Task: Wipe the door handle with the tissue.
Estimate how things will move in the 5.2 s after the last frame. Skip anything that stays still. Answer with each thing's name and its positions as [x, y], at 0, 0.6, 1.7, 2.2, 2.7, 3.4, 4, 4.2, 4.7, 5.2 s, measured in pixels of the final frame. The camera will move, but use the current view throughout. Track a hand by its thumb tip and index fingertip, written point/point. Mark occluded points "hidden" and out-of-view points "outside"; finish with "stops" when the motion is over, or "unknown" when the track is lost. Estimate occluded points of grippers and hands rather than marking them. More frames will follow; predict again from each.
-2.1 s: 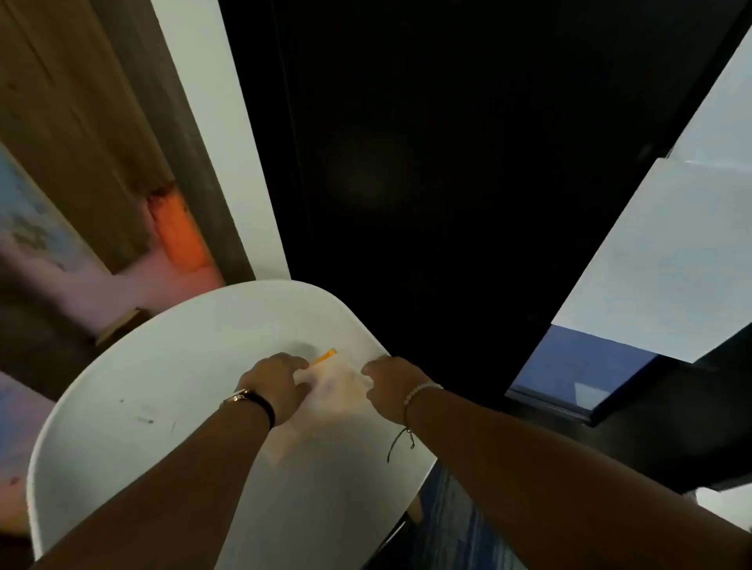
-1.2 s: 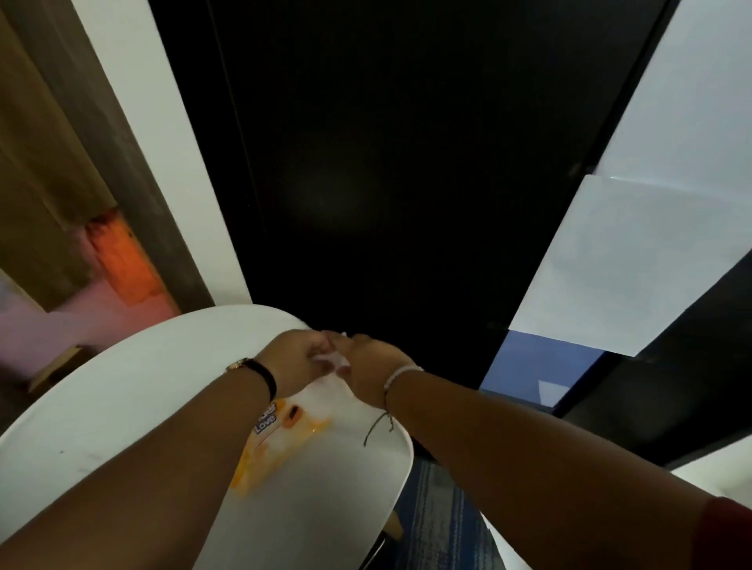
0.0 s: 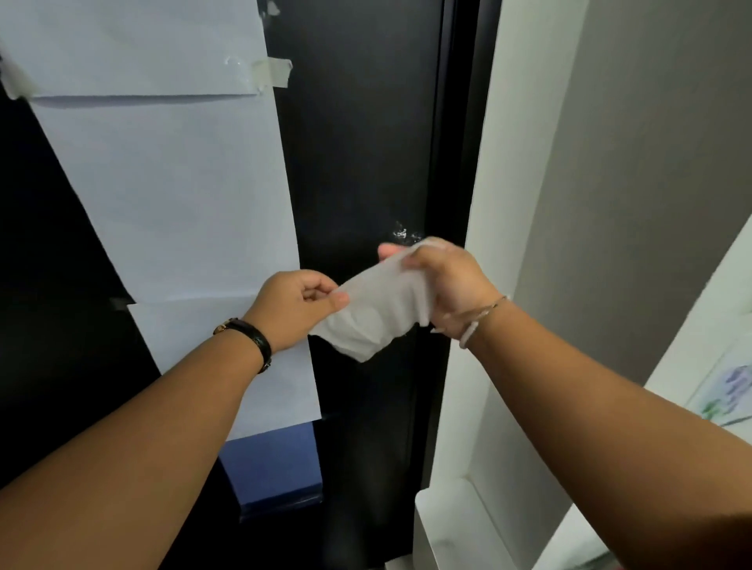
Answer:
white tissue: [376, 303] [424, 273] [384, 305] [353, 321] [329, 346] [339, 332] [342, 334] [338, 336] [370, 337] [384, 328]
left hand: [347, 296]/[346, 299] [346, 256]/[353, 248] [353, 286]/[358, 263] [346, 296]/[341, 279] [313, 284]/[328, 274] [332, 292]/[343, 286] [328, 287]/[335, 270] [312, 286]/[323, 273] [318, 281]/[332, 273] [364, 266]/[371, 269]
right hand: [399, 259]/[397, 257] [407, 240]/[406, 241] [368, 258]/[363, 263] [378, 272]/[364, 277] [325, 312]/[339, 314] [347, 295]/[367, 305] [348, 282]/[378, 310] [342, 289]/[366, 308] [370, 303]/[377, 296] [394, 300]/[381, 290]

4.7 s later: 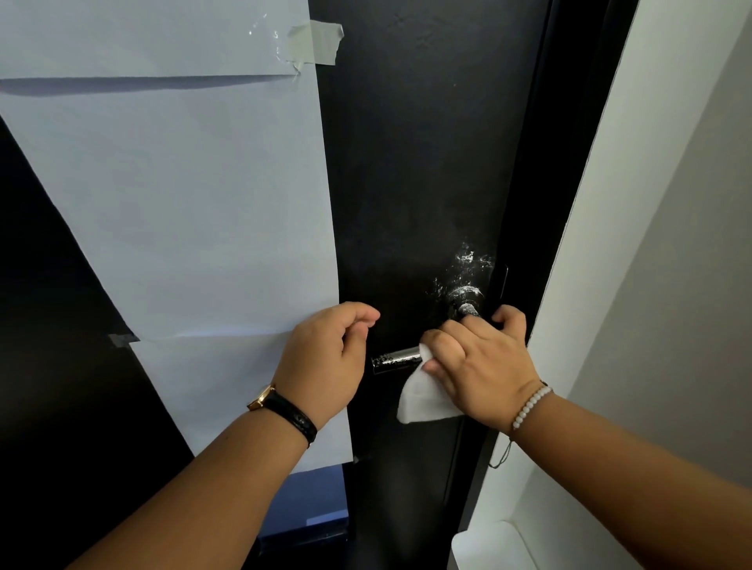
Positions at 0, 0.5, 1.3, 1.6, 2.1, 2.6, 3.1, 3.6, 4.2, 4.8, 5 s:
white tissue: [425, 391] [443, 380] [474, 375] [478, 368] [465, 360] [472, 356] [476, 347] [468, 337] [454, 331] [456, 324] [457, 274]
left hand: [362, 320]/[379, 308] [420, 301]/[426, 301] [419, 308]/[424, 315] [419, 309]/[424, 315] [418, 309]/[423, 317] [419, 309]/[424, 313] [422, 309]/[424, 318] stops
right hand: [426, 349]/[432, 335] [456, 344]/[439, 329] [473, 332]/[456, 319] [473, 316]/[466, 320] [489, 318]/[481, 311] [466, 297]/[458, 294] [461, 302]/[459, 302] [466, 303]/[459, 303] [466, 304]/[463, 311] [464, 304]/[448, 303] [466, 263]/[465, 260]

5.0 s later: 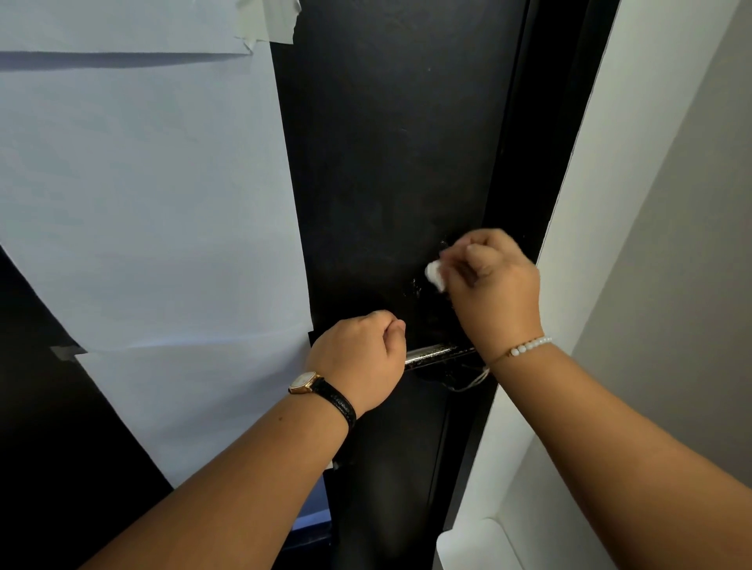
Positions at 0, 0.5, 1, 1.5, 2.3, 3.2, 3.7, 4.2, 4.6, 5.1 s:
white tissue: [436, 276] [425, 308] [430, 300] [447, 300] [460, 258] [403, 318] [459, 288] [463, 303] [464, 308] [440, 340]
right hand: [446, 265]/[445, 262] [435, 304]/[427, 305] [427, 296]/[434, 293] [463, 296]/[453, 298] [481, 252]/[466, 252] [400, 305]/[397, 320] [465, 286]/[458, 290] [475, 296]/[463, 287] [473, 301]/[465, 295] [469, 325]/[454, 319]

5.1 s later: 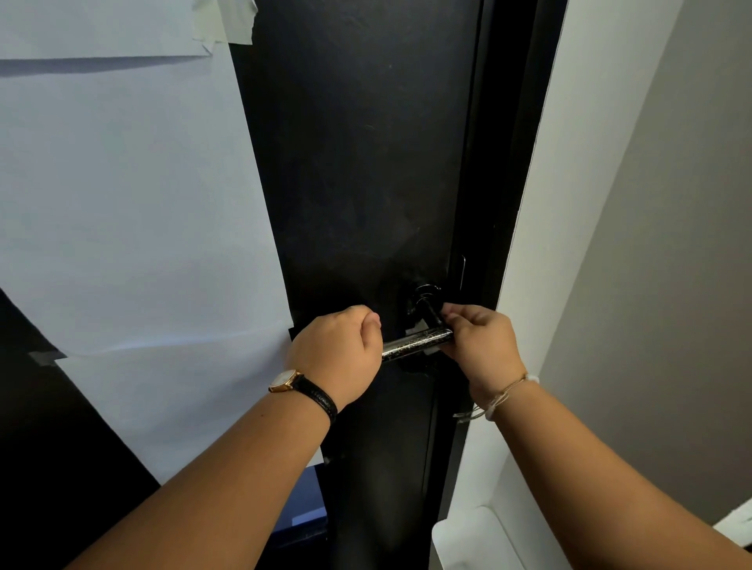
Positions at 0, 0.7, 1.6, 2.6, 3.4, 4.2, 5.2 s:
white tissue: [421, 331] [420, 330] [413, 341] [414, 332] [422, 322] [421, 309] [444, 330]
left hand: [369, 309]/[379, 316] [370, 308]/[380, 315] [352, 329]/[385, 330] [392, 305]/[423, 332] [425, 324]/[419, 324] [416, 283]/[417, 279] [438, 308]/[455, 311]
right hand: [448, 316]/[433, 310] [458, 313]/[442, 303] [473, 292]/[447, 309] [429, 319]/[433, 305] [424, 320]/[429, 300] [438, 307]/[431, 290] [479, 318]/[442, 305]

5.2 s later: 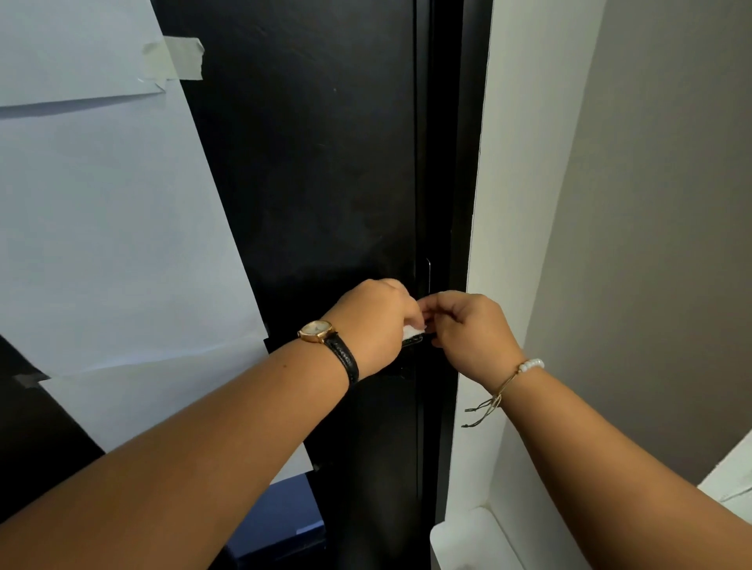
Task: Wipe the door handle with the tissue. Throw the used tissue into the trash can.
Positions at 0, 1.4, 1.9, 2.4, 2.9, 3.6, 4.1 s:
white tissue: [411, 331] [403, 354] hidden hidden hidden [428, 275] [460, 302]
left hand: [404, 311]/[421, 312] [363, 300]/[386, 289] [361, 303]/[385, 288] [363, 302]/[388, 288] [359, 303]/[382, 270] [432, 281]/[436, 260] [456, 298]/[458, 271]
right hand: [445, 318]/[408, 308] [404, 349]/[410, 344] [384, 366]/[378, 365] [403, 343]/[403, 343] [418, 320]/[411, 315] [432, 275]/[424, 254] [481, 287]/[462, 266]

